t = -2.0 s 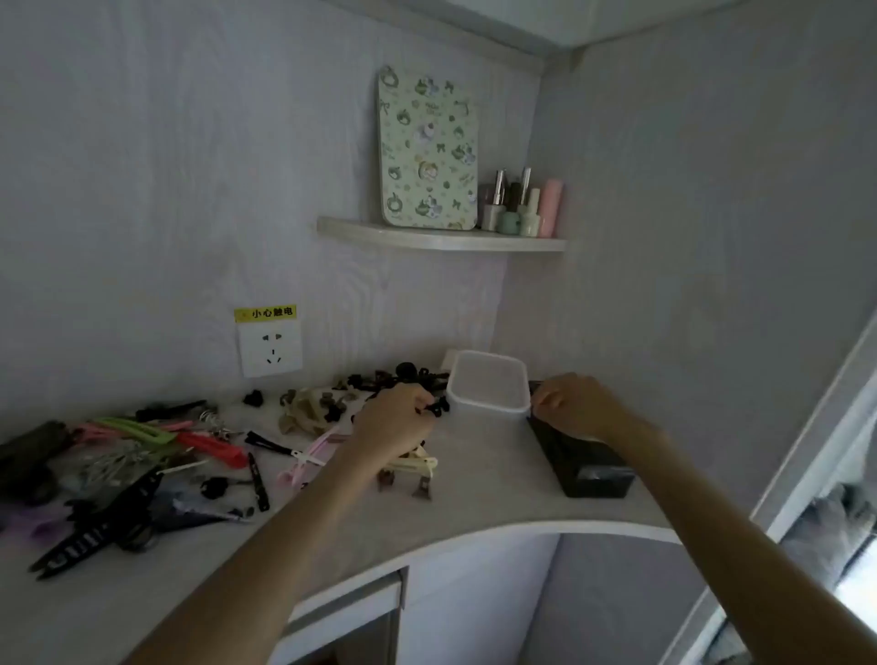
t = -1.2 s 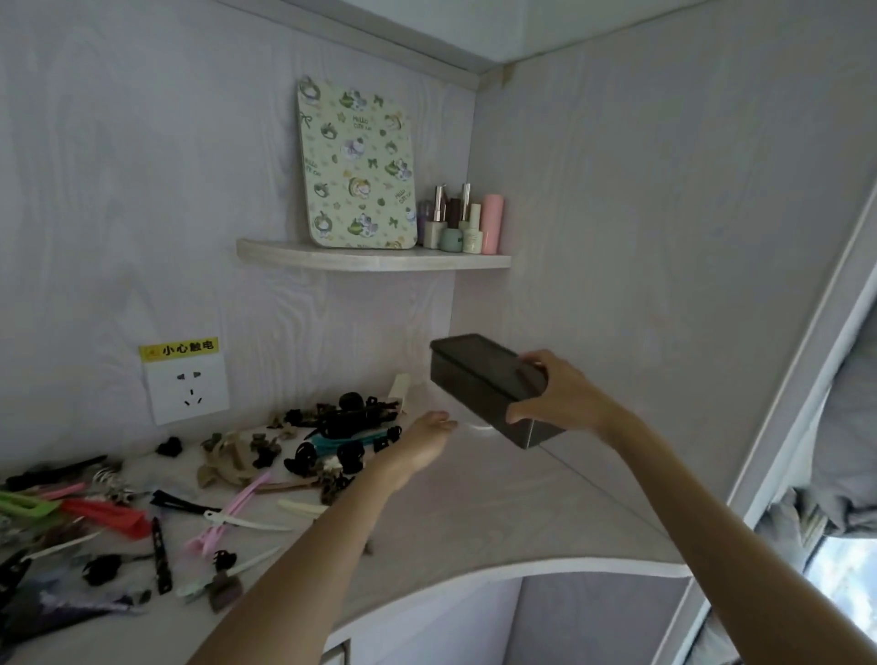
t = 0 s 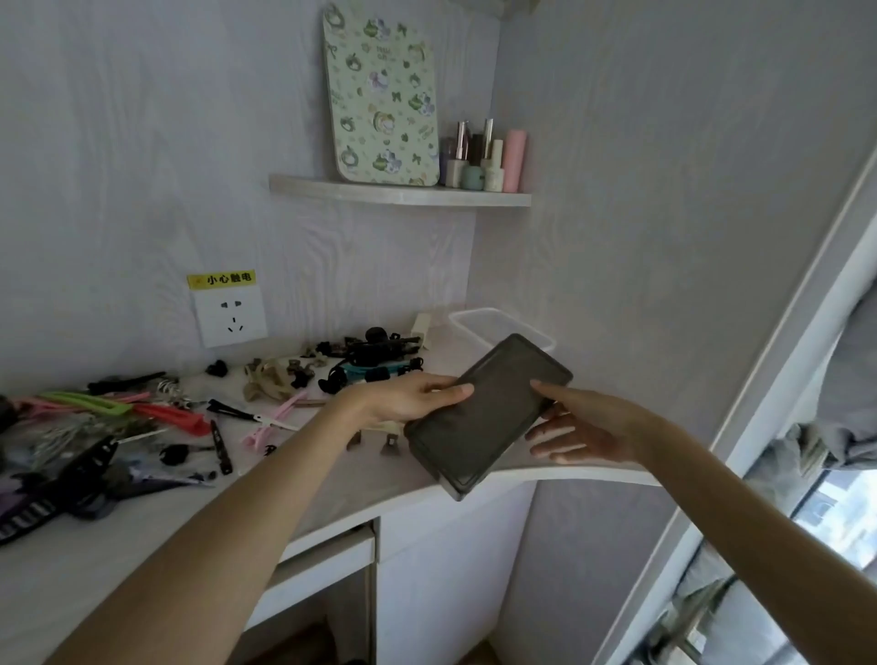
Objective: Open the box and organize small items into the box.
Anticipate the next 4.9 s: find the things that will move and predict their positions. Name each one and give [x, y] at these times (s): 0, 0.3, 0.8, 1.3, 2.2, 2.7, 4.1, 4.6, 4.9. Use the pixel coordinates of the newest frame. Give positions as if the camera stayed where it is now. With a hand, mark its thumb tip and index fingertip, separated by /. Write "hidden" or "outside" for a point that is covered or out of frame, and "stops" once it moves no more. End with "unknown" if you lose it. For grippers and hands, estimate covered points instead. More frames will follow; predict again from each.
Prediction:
dark translucent lidded box: [486, 414] [524, 414] [529, 402] [518, 413] [502, 416] [482, 396] [466, 385] [465, 378] [465, 378]
long cream hair clip: [351, 413] [351, 413] [351, 413] [351, 413] [351, 413] [351, 413] [351, 413] [351, 413] [306, 407]
left hand: [475, 383]/[485, 394] [516, 399]/[502, 364] [487, 412]/[473, 402] [485, 410]/[490, 375] [460, 422]/[447, 388] [471, 407]/[464, 383] [395, 366]/[407, 349] [363, 432]/[358, 425] [317, 374]/[337, 380]
right hand: [527, 389]/[529, 425] [552, 409]/[545, 427] [546, 392]/[546, 414] [550, 428]/[556, 383] [536, 418]/[541, 391] [472, 394]/[477, 366] [488, 379]/[477, 359] [361, 439]/[387, 423] [329, 423]/[349, 408]

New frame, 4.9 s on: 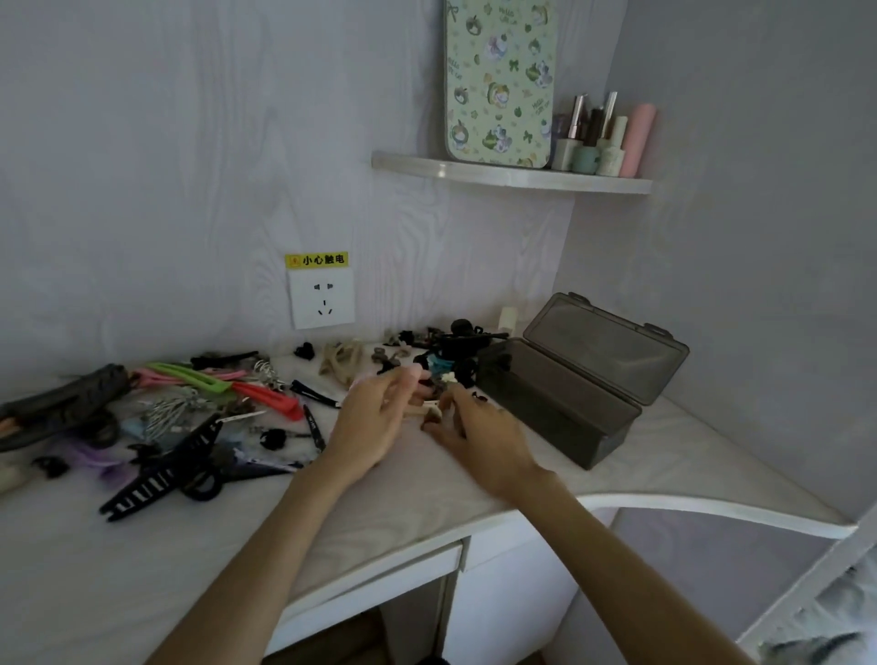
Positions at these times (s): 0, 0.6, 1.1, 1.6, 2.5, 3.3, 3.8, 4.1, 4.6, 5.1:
large black claw clip: [462, 339] [462, 339] [462, 339] [462, 339] [462, 339] [462, 339] [462, 339] [462, 339] [462, 339] [440, 309]
long cream hair clip: [430, 409] [406, 419] hidden hidden [322, 376] stops
long pink hair clip: [364, 412] [352, 424] [318, 382] stops
small round black claw clip: hidden hidden hidden hidden hidden hidden [477, 406] [552, 353] hidden hidden
small black flower clip: hidden hidden hidden hidden hidden [388, 349] [388, 349] [388, 349] [388, 349] [366, 340]
left hand: [422, 368]/[436, 375] [390, 426]/[388, 406] [485, 357]/[480, 328] [337, 393]/[350, 389] [425, 368]/[417, 369] [390, 338]/[384, 359] [521, 301]/[511, 332] [503, 305]/[512, 314] [422, 349]/[426, 344] [388, 366]/[401, 348]
right hand: [425, 421]/[444, 405] [443, 410]/[441, 407] [573, 347]/[559, 336] [443, 403]/[466, 369] [434, 388]/[435, 382] [452, 366]/[449, 340] [454, 420]/[453, 410] [521, 363]/[522, 351] [465, 315]/[454, 304] [439, 317]/[429, 298]

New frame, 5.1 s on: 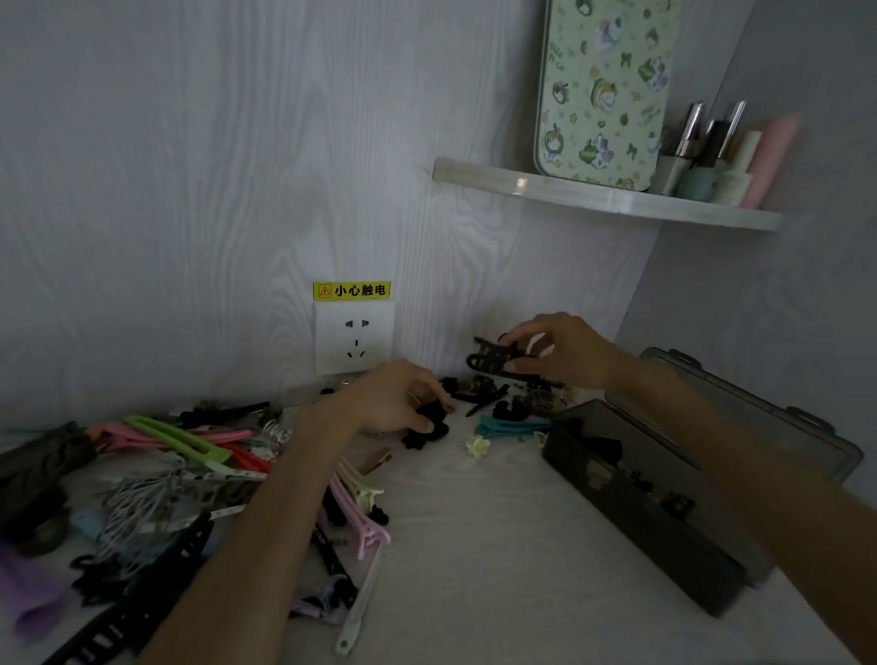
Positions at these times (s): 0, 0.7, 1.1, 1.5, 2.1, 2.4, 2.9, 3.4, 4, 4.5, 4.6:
dark translucent lidded box: [671, 494] [671, 494] [671, 494] [671, 494] [671, 494] [684, 495] [743, 515] [696, 482] stops
large black claw clip: [504, 361] [445, 519] stops
long teal hair clip: [510, 428] [510, 428] [510, 428] [510, 428] [510, 428] [521, 426] [492, 423] [473, 421] [451, 418] stops
small cream flower clip: [477, 446] [480, 468] [556, 408] [692, 472] [692, 472] [692, 472] [692, 472] [692, 472] [692, 472] hidden hidden
small black flower clip: [429, 422] [434, 416] [439, 414] [505, 406] hidden hidden hidden hidden hidden hidden hidden
tiny cream claw clip: hidden hidden hidden hidden hidden hidden [545, 440] [510, 445] [662, 439] [594, 424] [567, 421]
left hand: [433, 431]/[449, 406] [416, 454]/[445, 395] [447, 442]/[448, 387] [486, 428]/[489, 388] [551, 383]/[562, 374] [501, 439]/[509, 421] [483, 403]/[481, 401] [514, 462]/[495, 443] [668, 452]/[649, 437] [600, 420]/[572, 409] [576, 421]/[548, 411]
right hand: [503, 371]/[491, 346] [487, 493]/[452, 458] [531, 413]/[523, 411] [614, 430]/[604, 421] [643, 386]/[623, 383] [551, 422]/[555, 419] [570, 414]/[575, 416] [510, 442]/[511, 421] [663, 409]/[659, 414] [617, 443]/[612, 420] [605, 429]/[595, 408]

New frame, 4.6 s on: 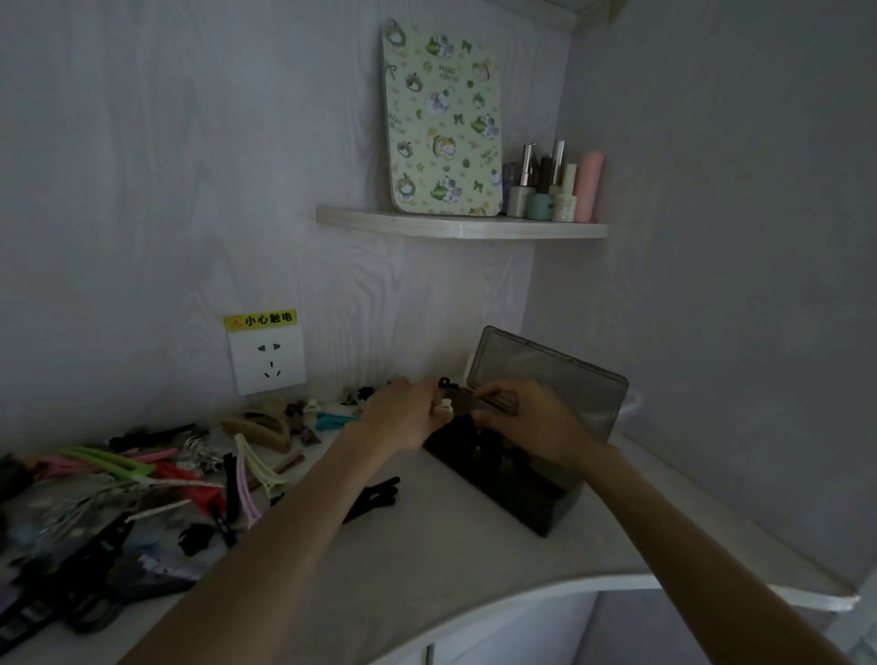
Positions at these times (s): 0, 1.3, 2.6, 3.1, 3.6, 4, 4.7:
left hand: [454, 407]/[437, 403] [344, 416]/[351, 419] [492, 393]/[486, 394] [384, 372]/[395, 361] [402, 379]/[404, 378] [441, 351]/[441, 350] [350, 383]/[360, 372]
right hand: [471, 410]/[468, 395] [448, 385]/[444, 376] [476, 347]/[462, 355] [423, 395]/[417, 396] [471, 375]/[461, 367] [489, 367]/[478, 372] [441, 374]/[444, 380]

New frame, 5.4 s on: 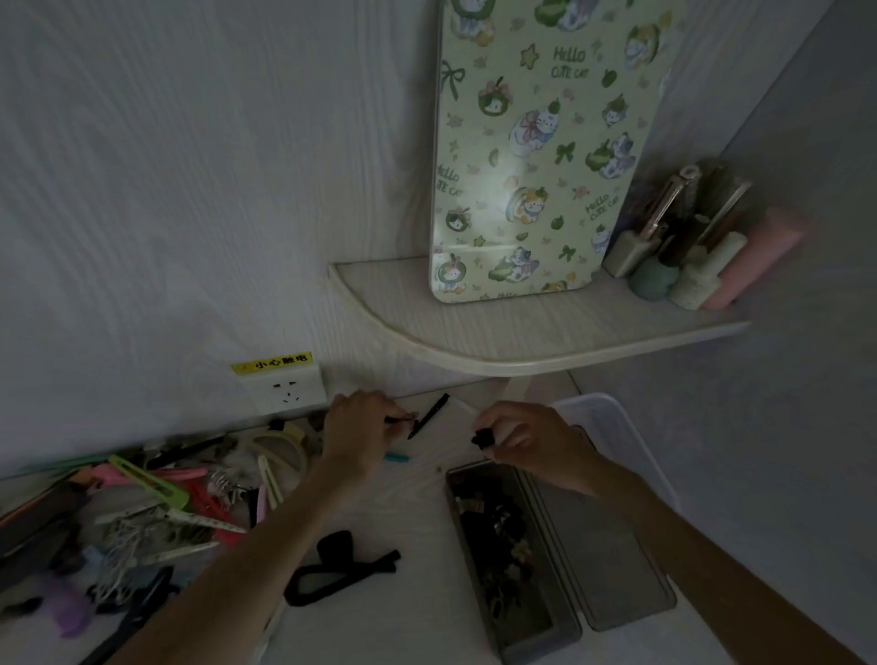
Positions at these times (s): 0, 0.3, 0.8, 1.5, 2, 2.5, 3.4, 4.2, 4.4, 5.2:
small black claw clip: [381, 409] [381, 409] [381, 409] [380, 416] [386, 419] [406, 452] hidden hidden hidden hidden
small cream square claw clip: hidden hidden hidden hidden [333, 416] [333, 416] [333, 416] [357, 442] [366, 427] [524, 585]
left hand: [408, 413]/[410, 406] [466, 458]/[466, 451] [342, 436]/[353, 426] [371, 438]/[357, 414] [350, 450]/[366, 439] [374, 445]/[383, 433] [432, 503]/[448, 478] [293, 478]/[298, 466] [315, 465]/[306, 456] [381, 475]/[393, 458]
right hand: [481, 456]/[476, 437] [519, 485]/[493, 470] [397, 409]/[388, 404] [385, 408]/[381, 425] [376, 427]/[374, 418] [387, 473]/[383, 452] [472, 445]/[458, 435] [353, 448]/[353, 440] [352, 441]/[363, 423] [447, 450]/[434, 443]

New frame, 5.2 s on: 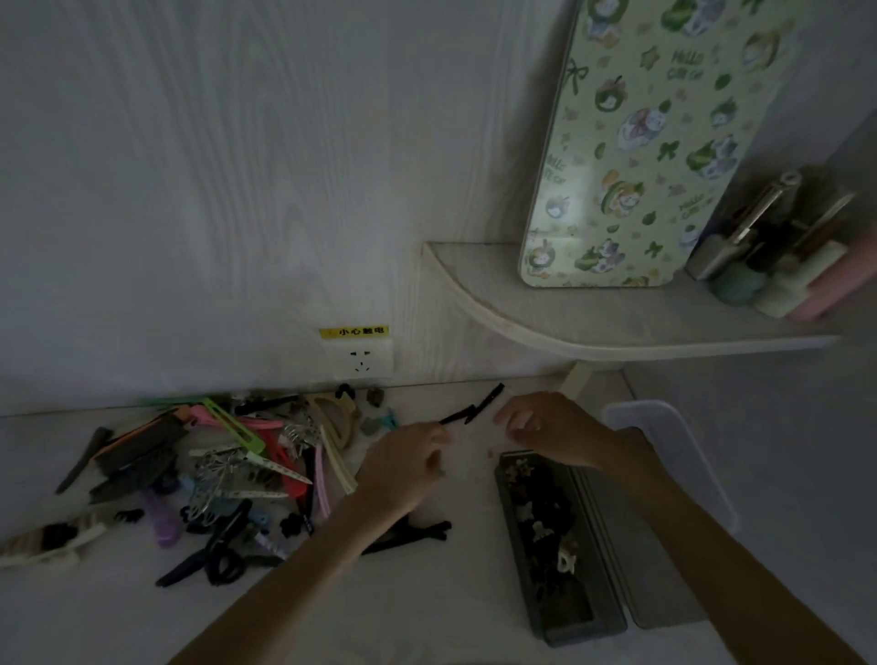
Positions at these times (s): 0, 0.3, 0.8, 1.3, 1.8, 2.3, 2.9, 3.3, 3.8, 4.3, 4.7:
large black claw clip: [407, 535] [407, 535] [407, 535] [407, 535] [407, 535] [407, 535] [416, 493] [426, 494] stops
small brown square claw clip: [375, 396] [375, 396] [375, 396] [377, 400] [548, 440] hidden hidden hidden hidden hidden hidden
small black heart clip: [345, 392] [345, 392] [346, 396] [346, 400] [473, 427] hidden hidden hidden hidden hidden hidden
left hand: [441, 446]/[452, 434] [329, 449]/[340, 434] [342, 401]/[346, 387] [345, 400]/[339, 386] [483, 438]/[488, 418] [383, 456]/[394, 445] [275, 548]/[279, 533] [279, 537]/[292, 511] [313, 535]/[314, 511] [474, 542]/[485, 504] [253, 536]/[264, 498]
right hand: [506, 431]/[493, 424] [380, 411]/[369, 393] [388, 390]/[379, 382] [369, 404]/[364, 395] [538, 456]/[530, 434] [518, 481]/[504, 473] [425, 509]/[439, 448] [372, 499]/[368, 466] [451, 530]/[447, 525] [593, 554]/[567, 535] [358, 492]/[347, 470]

